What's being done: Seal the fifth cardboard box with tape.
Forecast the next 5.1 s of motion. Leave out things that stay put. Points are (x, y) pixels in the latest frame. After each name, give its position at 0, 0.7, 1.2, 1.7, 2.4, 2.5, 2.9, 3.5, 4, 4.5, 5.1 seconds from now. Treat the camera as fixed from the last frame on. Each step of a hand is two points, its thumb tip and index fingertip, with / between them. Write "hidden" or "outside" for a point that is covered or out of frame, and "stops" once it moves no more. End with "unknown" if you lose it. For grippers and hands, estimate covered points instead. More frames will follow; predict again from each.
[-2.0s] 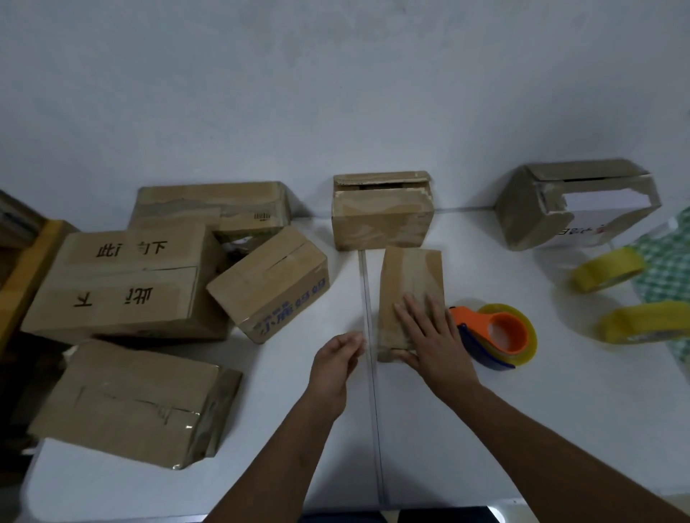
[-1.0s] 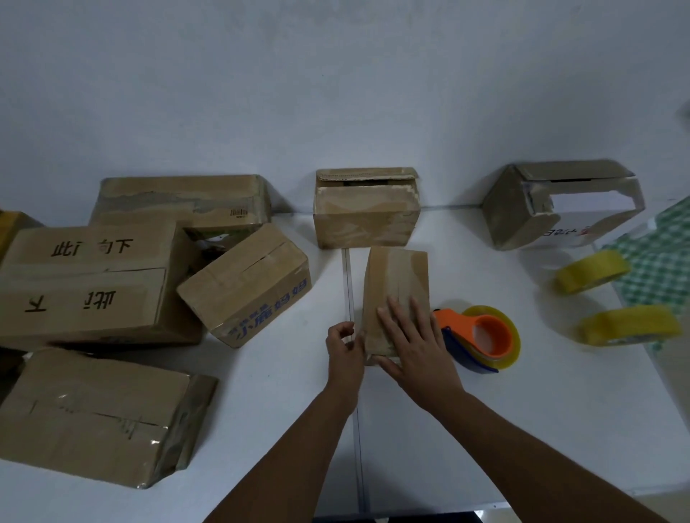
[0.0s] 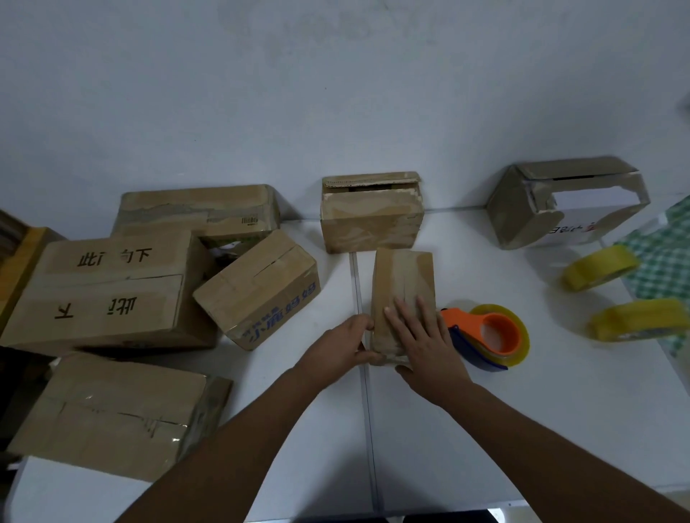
narrow taped cardboard box: (402, 304) (395, 314) (385, 331) (371, 330) (390, 309) (398, 304) stops
orange and blue tape dispenser: (484, 335) (484, 335) (484, 335) (484, 335) (483, 334) (483, 335) (483, 331) (493, 366) (489, 368) (484, 367) (504, 368)
left hand: (379, 353)/(373, 330) (390, 329)/(364, 298) (361, 361)/(371, 294) (367, 355)/(372, 321) (375, 364)/(393, 311) (375, 364)/(389, 314) (387, 359)/(388, 315) (428, 313)/(435, 325) (432, 331)/(439, 333) (415, 323)/(422, 330) (341, 318)/(345, 323)
right hand: (393, 363)/(391, 307) (412, 346)/(415, 315) (451, 328)/(452, 310) (422, 352)/(418, 333) (471, 357)/(486, 328) (480, 357)/(486, 331) (509, 333)/(498, 320) (510, 333)/(501, 353) (504, 331)/(493, 346) (490, 328)/(483, 343) (491, 324)/(514, 362)

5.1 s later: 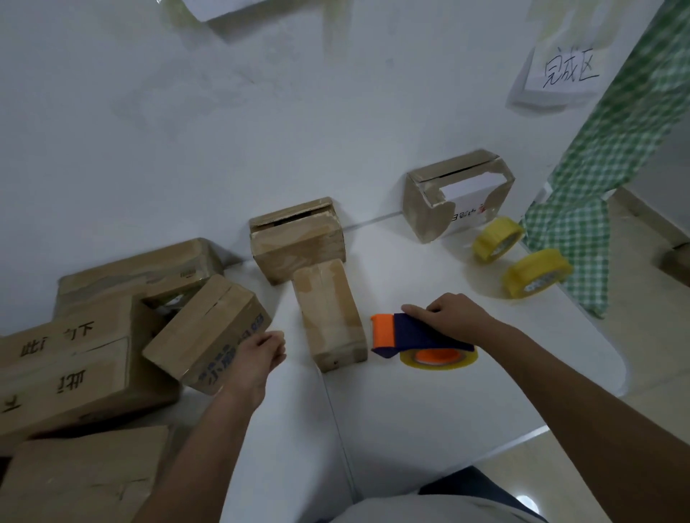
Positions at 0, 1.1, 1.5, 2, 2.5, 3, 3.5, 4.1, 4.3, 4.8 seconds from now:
narrow taped cardboard box: (329, 315) (329, 315) (329, 315) (329, 315) (327, 305) (330, 301) (329, 301) stops
orange and blue tape dispenser: (424, 339) (409, 322) (402, 326) (403, 327) (402, 329) (406, 328) (431, 325) (405, 320) (404, 318) (431, 299)
left hand: (281, 336)/(285, 339) (312, 342)/(293, 354) (304, 335)/(284, 343) (285, 334)/(288, 342) (330, 354)/(337, 324) (355, 313)/(356, 291) stops
right hand: (403, 305)/(432, 332) (391, 301)/(420, 311) (386, 305)/(417, 317) (386, 305)/(417, 320) (385, 306)/(417, 322) (389, 312)/(420, 324) (414, 309)/(443, 320) (400, 310)/(415, 314) (397, 306)/(414, 312) (421, 302)/(437, 297)

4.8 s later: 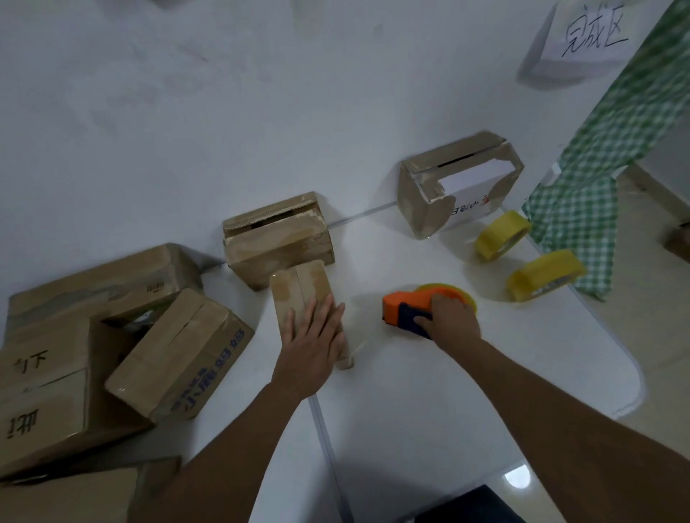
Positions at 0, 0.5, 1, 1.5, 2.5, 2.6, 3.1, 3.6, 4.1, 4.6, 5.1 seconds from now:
narrow taped cardboard box: (309, 316) (312, 321) (314, 333) (316, 331) (316, 329) (316, 330) (311, 330) (319, 340) (318, 334) stops
orange and blue tape dispenser: (429, 310) (414, 326) stops
left hand: (340, 335)/(339, 306) (337, 334)/(341, 304) (345, 373)/(344, 335) (355, 386)/(346, 335) (346, 374)/(334, 327) (346, 376)/(334, 327) (344, 378)/(332, 329) (300, 329)/(308, 310) (271, 395)/(287, 394) (285, 386)/(289, 381) (284, 390)/(290, 378)
right hand: (418, 313)/(435, 306) (365, 346)/(362, 350) (377, 352)/(378, 358) (380, 353)/(377, 358) (351, 342)/(353, 356) (351, 339)/(353, 351) (349, 365)/(348, 338) (342, 380)/(339, 344) (300, 392)/(304, 345) (304, 394)/(300, 344) (304, 391)/(298, 342)

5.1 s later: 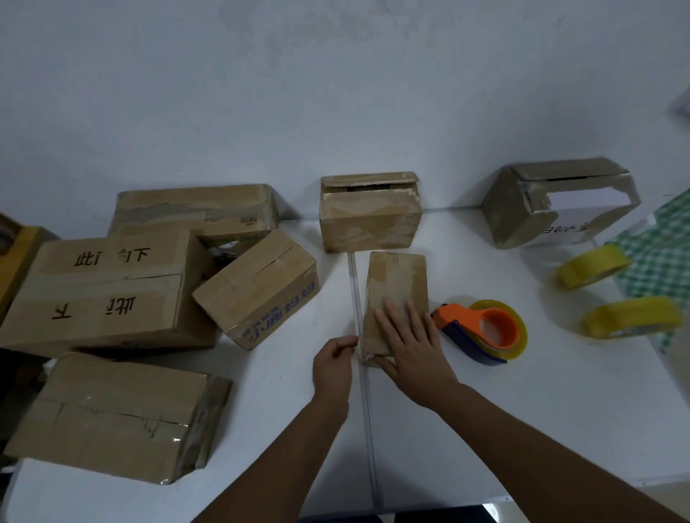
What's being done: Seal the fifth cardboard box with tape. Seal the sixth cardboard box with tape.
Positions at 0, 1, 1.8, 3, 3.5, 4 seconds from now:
narrow taped cardboard box: (396, 306) (387, 317) (290, 332) stops
small worn brown cardboard box: (370, 211) (370, 211) (370, 211) (429, 278) (455, 352) (461, 352)
orange and blue tape dispenser: (481, 331) (481, 331) (481, 331) (545, 294) (495, 295) (492, 324)
left hand: (350, 349)/(359, 339) (341, 332)/(349, 300) (381, 270)/(379, 231) (419, 295)/(428, 273) (424, 360)/(445, 345) (423, 360)/(439, 334)
right hand: (374, 354)/(381, 308) (401, 333)/(417, 299) (442, 293)/(436, 286) (573, 291)/(567, 295) (512, 263)/(516, 274) (507, 294)/(508, 305)

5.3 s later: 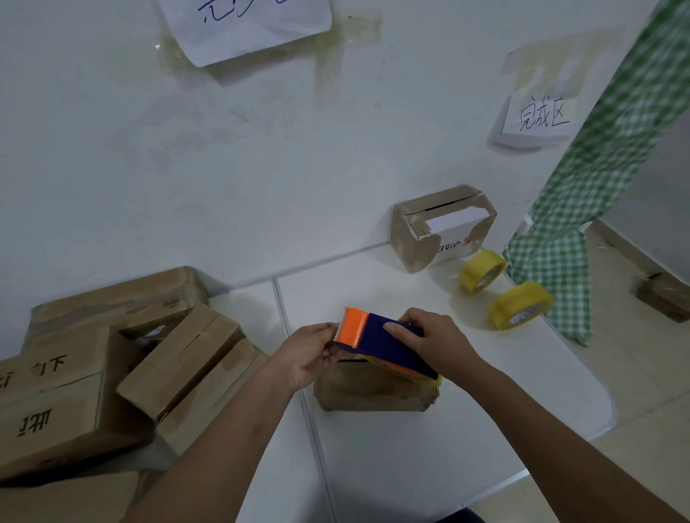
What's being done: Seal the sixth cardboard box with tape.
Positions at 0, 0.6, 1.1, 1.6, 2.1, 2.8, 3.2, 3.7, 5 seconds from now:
narrow taped cardboard box: (217, 399) (217, 399) (217, 399) (217, 399) (231, 408) (240, 411) stops
small worn brown cardboard box: (376, 376) (376, 376) (376, 376) (376, 376) (376, 376) (376, 376) (379, 370) (379, 371) (377, 354)
orange and blue tape dispenser: (388, 345) (391, 342) (401, 335) (413, 347) (409, 347) (406, 346) (406, 347) (410, 347) (461, 371)
left hand: (342, 326)/(350, 328) (345, 331)/(349, 328) (297, 319)/(300, 318) (282, 349)/(283, 351) (292, 352)/(298, 351) (312, 368)/(308, 365) (328, 358)/(332, 357) (363, 397)/(353, 325) (379, 363)/(363, 325)
right hand: (388, 322)/(394, 324) (384, 312)/(394, 322) (385, 309)/(405, 315) (388, 321)/(409, 325) (384, 323)/(408, 328) (383, 324)/(407, 327) (384, 322)/(408, 328) (383, 321)/(408, 325) (452, 351)/(467, 365)

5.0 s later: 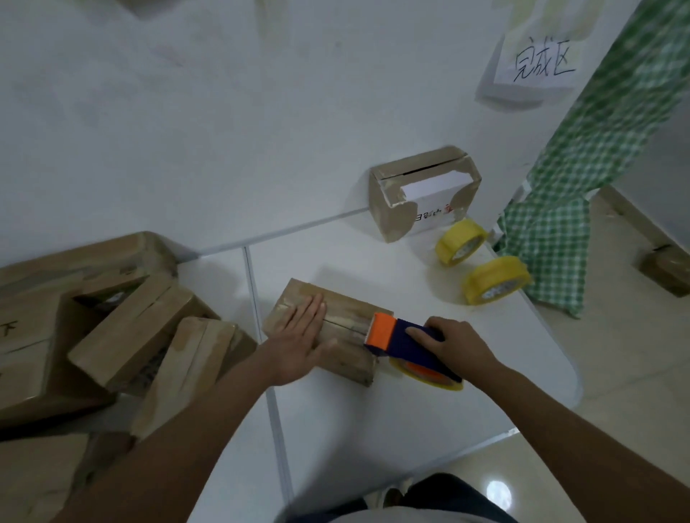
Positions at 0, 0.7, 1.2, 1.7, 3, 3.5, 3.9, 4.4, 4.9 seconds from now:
small worn brown cardboard box: (328, 330) (310, 324) (308, 323) (313, 324) (311, 320) (308, 319) (315, 321) (325, 318) (326, 305)
orange and blue tape dispenser: (415, 349) (418, 371) (412, 379) (446, 390) (423, 341) (423, 343) (423, 343) (424, 339) (409, 331)
left hand: (331, 339)/(321, 299) (323, 319)/(319, 290) (362, 325)/(343, 289) (368, 334)/(341, 292) (357, 348)/(340, 305) (346, 366)/(339, 303) (335, 381)/(353, 319) (332, 367)/(332, 322) (345, 298)/(351, 300)
right hand: (409, 328)/(425, 343) (413, 349)/(432, 370) (408, 360)/(428, 380) (442, 373)/(453, 387) (406, 340)/(425, 333) (361, 360)/(354, 363) (387, 361)/(366, 362) (409, 358)/(421, 348) (424, 312)/(418, 325)

